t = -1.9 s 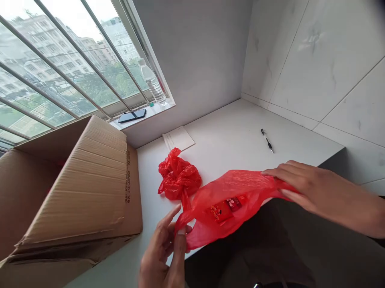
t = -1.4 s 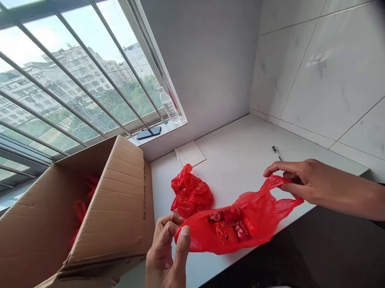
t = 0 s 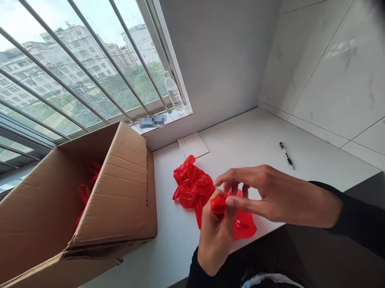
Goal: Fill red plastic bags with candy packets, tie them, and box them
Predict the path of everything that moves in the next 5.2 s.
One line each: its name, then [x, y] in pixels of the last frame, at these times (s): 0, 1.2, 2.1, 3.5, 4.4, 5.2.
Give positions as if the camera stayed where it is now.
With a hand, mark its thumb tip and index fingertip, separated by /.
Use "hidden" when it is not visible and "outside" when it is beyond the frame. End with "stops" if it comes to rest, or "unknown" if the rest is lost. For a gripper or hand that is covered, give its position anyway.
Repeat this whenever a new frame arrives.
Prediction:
red plastic bag with candy packets: [236, 216] [236, 221] [231, 216] [230, 221] [229, 215] [224, 218]
left hand: [235, 198]/[240, 210] [218, 209]/[224, 202] [211, 228]/[213, 219] [224, 224]/[228, 216] [204, 212]/[203, 208] [221, 205]/[224, 198]
right hand: [227, 202]/[215, 190] [226, 203]/[223, 207] [237, 183]/[234, 183] [235, 221]/[227, 215] [250, 186]/[248, 184] [223, 202]/[224, 204]

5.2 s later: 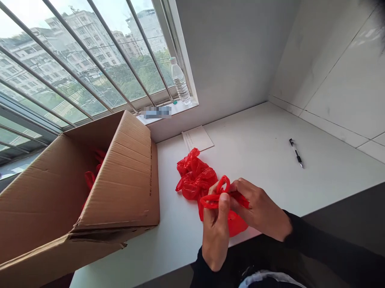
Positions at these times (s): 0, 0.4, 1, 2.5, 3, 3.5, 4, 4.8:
red plastic bag with candy packets: [229, 211] [233, 211] [235, 212] [230, 206] [229, 203] [225, 207] [228, 206] [234, 204]
left hand: [227, 198]/[229, 192] [219, 188]/[228, 192] [218, 203]/[229, 193] unknown
right hand: [228, 195]/[229, 198] [232, 192]/[231, 191] [228, 188]/[219, 189] [237, 168]/[236, 171] [230, 167]/[229, 170] [235, 198]/[227, 187] [249, 195]/[243, 189] [249, 184]/[248, 186]

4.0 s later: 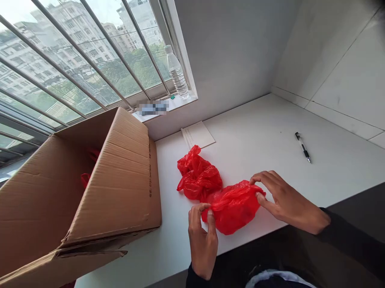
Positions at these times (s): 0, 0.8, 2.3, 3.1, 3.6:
red plastic bag with candy packets: [233, 206] [240, 204] [241, 200] [237, 205] [237, 208]
left hand: [213, 212]/[214, 206] [214, 210]/[215, 208] [235, 221]/[234, 222] [213, 218]/[200, 207] [206, 212]/[206, 233]
right hand: [255, 193]/[249, 188] [256, 182]/[253, 184] [236, 202]/[228, 198] [232, 196]/[230, 197] [229, 191]/[230, 196]

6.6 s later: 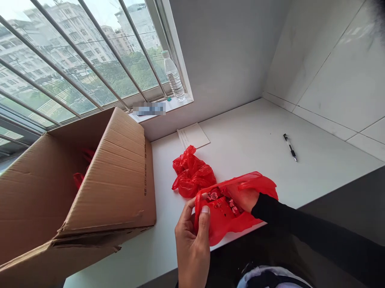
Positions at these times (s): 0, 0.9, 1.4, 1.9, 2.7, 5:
red plastic bag with candy packets: [231, 206] [235, 208] [242, 210] [226, 208] [224, 210] [227, 208]

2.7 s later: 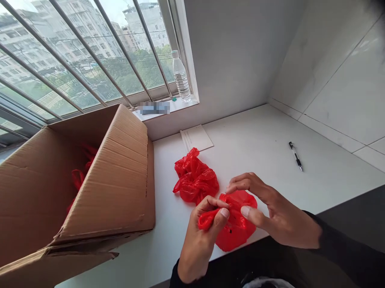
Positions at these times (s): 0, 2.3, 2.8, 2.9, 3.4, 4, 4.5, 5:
red plastic bag with candy packets: [235, 221] [233, 216] [233, 213] [232, 212] [233, 214] [233, 210] [232, 210] [234, 214]
right hand: [243, 213]/[226, 200] [241, 173]/[239, 175] [241, 173]/[239, 185] [241, 171]/[243, 184] [238, 173]/[238, 186] [235, 170]/[233, 180] [248, 201]/[244, 192] [247, 204]/[242, 206]

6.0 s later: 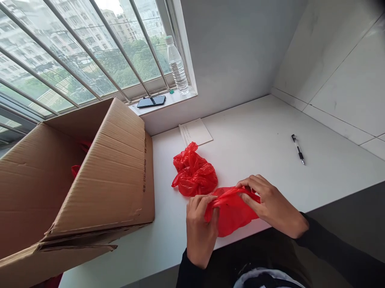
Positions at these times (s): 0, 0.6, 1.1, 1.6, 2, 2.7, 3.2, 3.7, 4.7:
red plastic bag with candy packets: [232, 210] [231, 207] [229, 209] [226, 207] [229, 212] [229, 215] [232, 210] [229, 203] [231, 205]
left hand: [216, 205]/[219, 199] [221, 207]/[216, 192] [200, 200]/[209, 197] [224, 199]/[215, 184] [217, 193]/[224, 188] [219, 204]/[223, 198] [219, 206]/[216, 184] [216, 224]/[226, 215] [223, 218]/[236, 230]
right hand: [242, 192]/[236, 191] [241, 184]/[237, 188] [246, 177]/[236, 192] [231, 191]/[225, 200] [227, 183]/[224, 182] [224, 197]/[218, 196] [228, 185]/[230, 189] [240, 165]/[241, 166] [237, 166]/[236, 178]

